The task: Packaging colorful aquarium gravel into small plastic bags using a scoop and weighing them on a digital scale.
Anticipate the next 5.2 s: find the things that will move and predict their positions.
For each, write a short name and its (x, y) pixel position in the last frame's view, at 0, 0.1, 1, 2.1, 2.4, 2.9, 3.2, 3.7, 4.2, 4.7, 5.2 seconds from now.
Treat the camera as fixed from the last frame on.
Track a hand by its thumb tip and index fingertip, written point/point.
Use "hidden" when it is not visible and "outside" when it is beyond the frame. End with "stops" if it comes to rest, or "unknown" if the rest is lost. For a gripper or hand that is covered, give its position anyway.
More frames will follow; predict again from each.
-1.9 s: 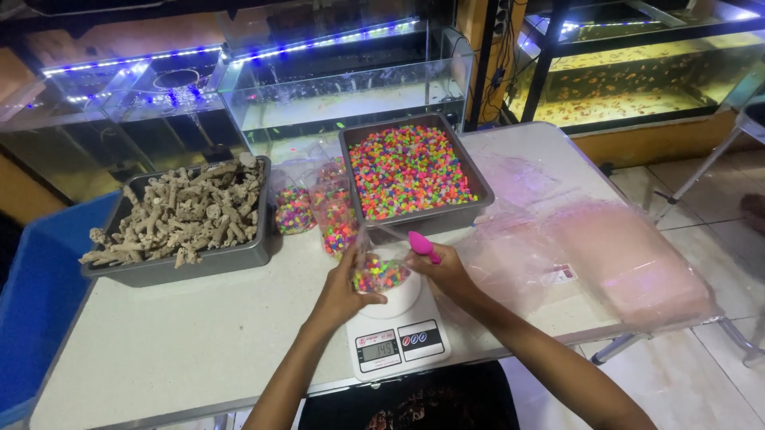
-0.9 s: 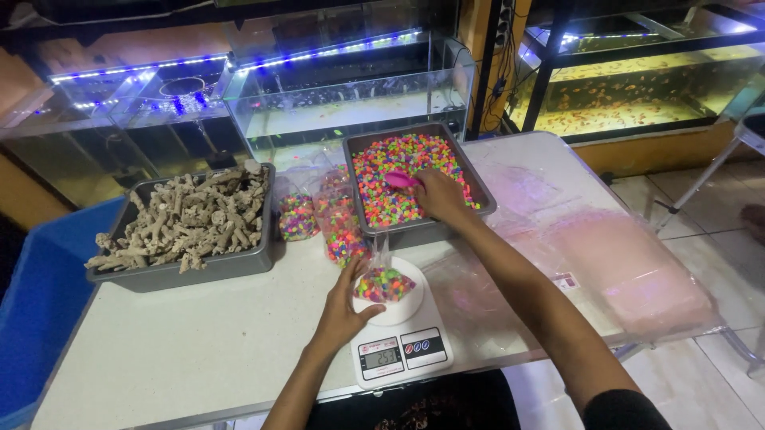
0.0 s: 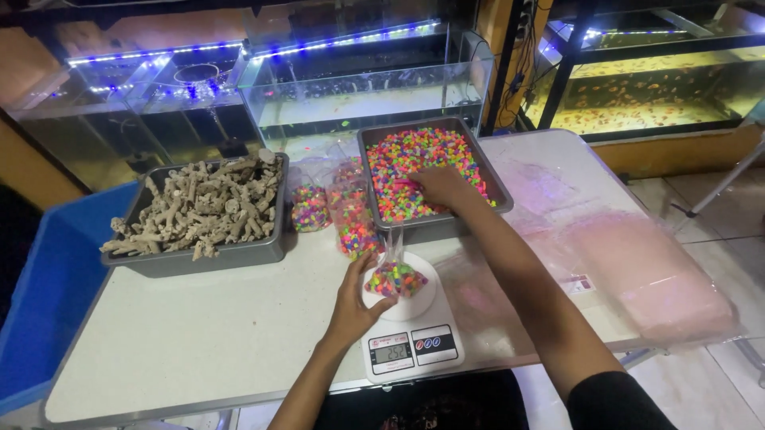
pink plastic scoop: (412, 185) (420, 190) hidden (443, 188) (442, 188) (435, 192) (434, 192) (431, 191) (405, 238) (401, 235) (456, 179)
left hand: (400, 301)/(370, 251) (398, 301)/(368, 251) (403, 306)/(369, 251) (413, 295)/(378, 229) (413, 312)/(381, 237) (409, 295)/(381, 240) (412, 291)/(385, 233) (410, 289)/(383, 240) (415, 287)/(382, 229) (414, 297)/(379, 235) (411, 295)/(382, 238)
right hand: (421, 190)/(409, 180) (430, 198)/(414, 188) (435, 197)/(435, 201) (439, 198)/(438, 192) (441, 198)/(438, 188) (436, 197)/(438, 195) (437, 195)/(439, 198) (437, 196)/(434, 190) (417, 250)/(416, 237) (419, 240)/(420, 235) (456, 192)/(463, 185)

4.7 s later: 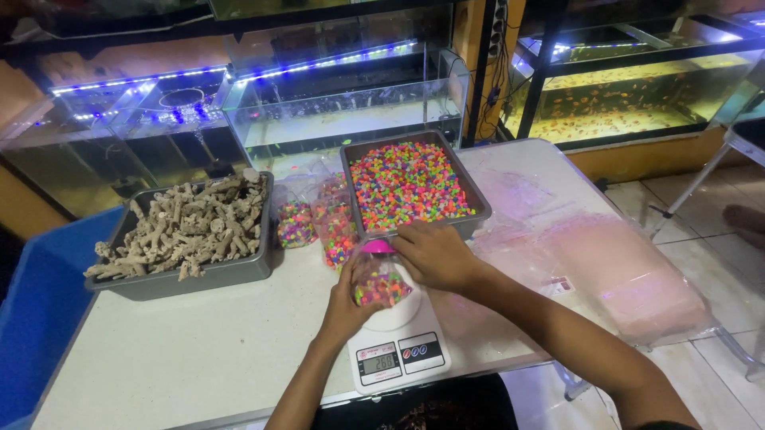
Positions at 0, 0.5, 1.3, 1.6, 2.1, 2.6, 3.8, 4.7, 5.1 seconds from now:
pink plastic scoop: (380, 247) (433, 190) (422, 189) (414, 198) (424, 193) (407, 209) (404, 199) (383, 252) (378, 258)
left hand: (397, 308)/(360, 249) (394, 307)/(364, 251) (367, 307)/(352, 247) (305, 260)/(304, 250) (317, 262)/(321, 258) (332, 270)/(336, 268) (383, 299)/(372, 267) (373, 287)/(367, 285) (375, 285)/(368, 286)
right hand: (398, 252)/(399, 247) (433, 204)/(439, 197) (425, 187)/(422, 181) (422, 202)/(419, 193) (423, 200)/(434, 192) (413, 210)/(406, 204) (412, 197)/(408, 200) (398, 254)/(390, 243) (383, 260)/(391, 253)

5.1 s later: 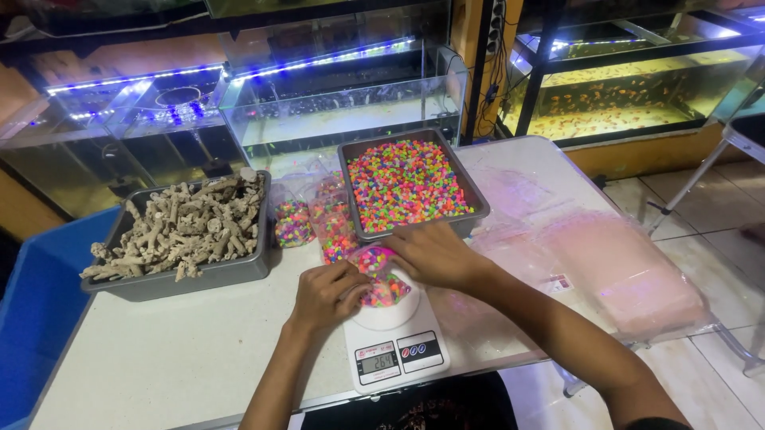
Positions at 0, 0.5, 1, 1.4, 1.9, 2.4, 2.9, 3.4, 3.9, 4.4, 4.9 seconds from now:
pink plastic scoop: (377, 257) (367, 252) (393, 277) (388, 281) (404, 270) (405, 269) (401, 259) (407, 209) (403, 215) (385, 218) (375, 214)
left hand: (374, 283)/(367, 284) (375, 282)/(367, 284) (374, 280)/(367, 282) (372, 280)/(365, 279) (377, 312)/(332, 241) (385, 324)/(370, 249) (390, 308)/(366, 246) stops
right hand: (381, 258)/(390, 252) (390, 250)/(386, 250) (381, 266)/(372, 255) (391, 259)/(389, 263) (412, 254)/(404, 256) (409, 252)/(404, 257) (409, 251)/(399, 248) (424, 210)/(417, 200) (413, 213)/(408, 206) (390, 208)/(396, 210) (383, 212)/(391, 211)

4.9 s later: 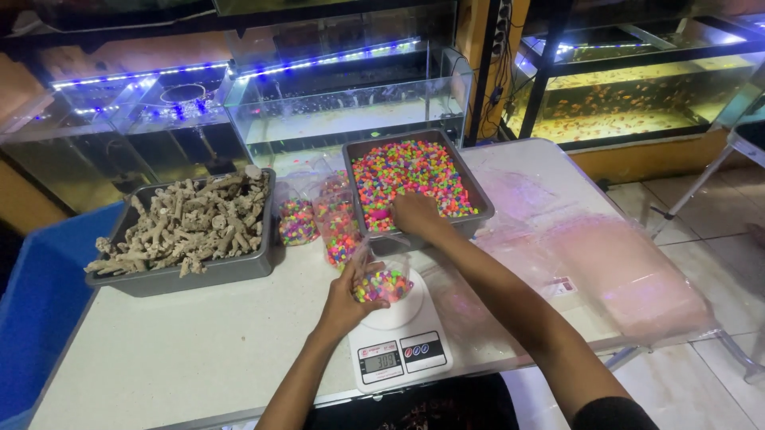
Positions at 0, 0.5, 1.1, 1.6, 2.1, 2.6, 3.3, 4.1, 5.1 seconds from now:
pink plastic scoop: (381, 214) hidden hidden hidden (390, 188) (387, 191) (405, 199) (389, 238) (447, 172)
right hand: (389, 212)/(397, 211) (387, 207)/(396, 208) (382, 208)/(391, 204) (378, 198)/(390, 198) (381, 197)/(390, 195) (380, 198)/(389, 194) (404, 209)/(402, 202) (405, 247)/(406, 238) (445, 178)/(454, 171)

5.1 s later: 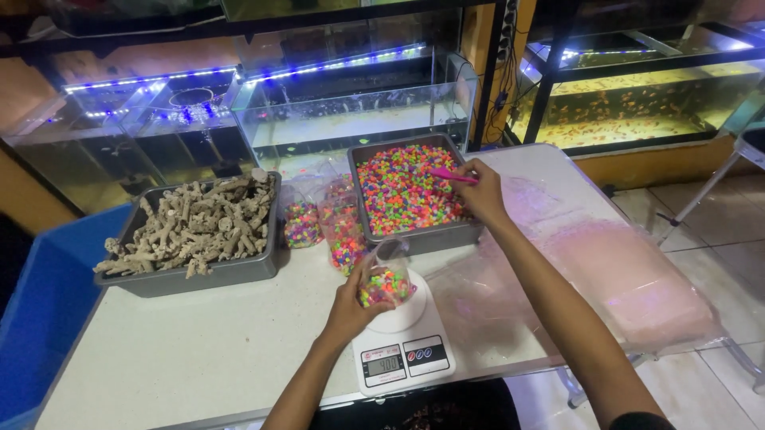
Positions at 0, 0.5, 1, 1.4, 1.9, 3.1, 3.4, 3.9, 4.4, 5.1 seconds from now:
pink plastic scoop: (451, 176) (464, 178) (454, 188) (447, 196) (452, 191) (440, 199) (440, 198) (439, 193) (451, 182) (409, 222)
right hand: (449, 182)/(457, 174) (463, 182)/(461, 174) (455, 191)/(456, 186) (443, 196)/(449, 199) (441, 195)/(451, 205) (425, 189)/(429, 203) (436, 181)/(439, 195) (440, 175)/(443, 189) (461, 162)/(459, 175) (426, 196)/(414, 209)

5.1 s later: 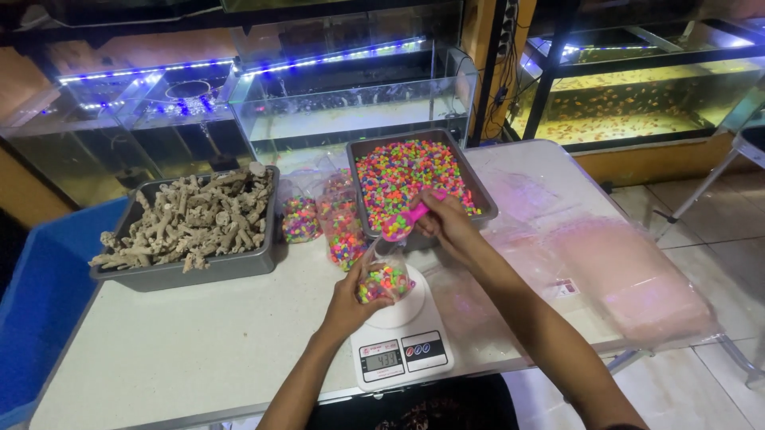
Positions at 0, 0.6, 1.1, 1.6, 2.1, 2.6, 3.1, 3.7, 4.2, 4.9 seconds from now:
pink plastic scoop: (409, 219) (392, 245) (429, 170) (431, 194) (435, 201) (441, 200) (443, 199) (445, 196) (453, 175) (454, 170)
right hand: (426, 192)/(413, 205) (388, 246)/(386, 251) (432, 173)/(423, 164) (424, 194)/(420, 192) (427, 188)/(435, 206) (427, 189)/(432, 212) (440, 182)/(441, 197) (447, 173)/(449, 190) (467, 160)/(462, 174) (472, 158)/(462, 168)

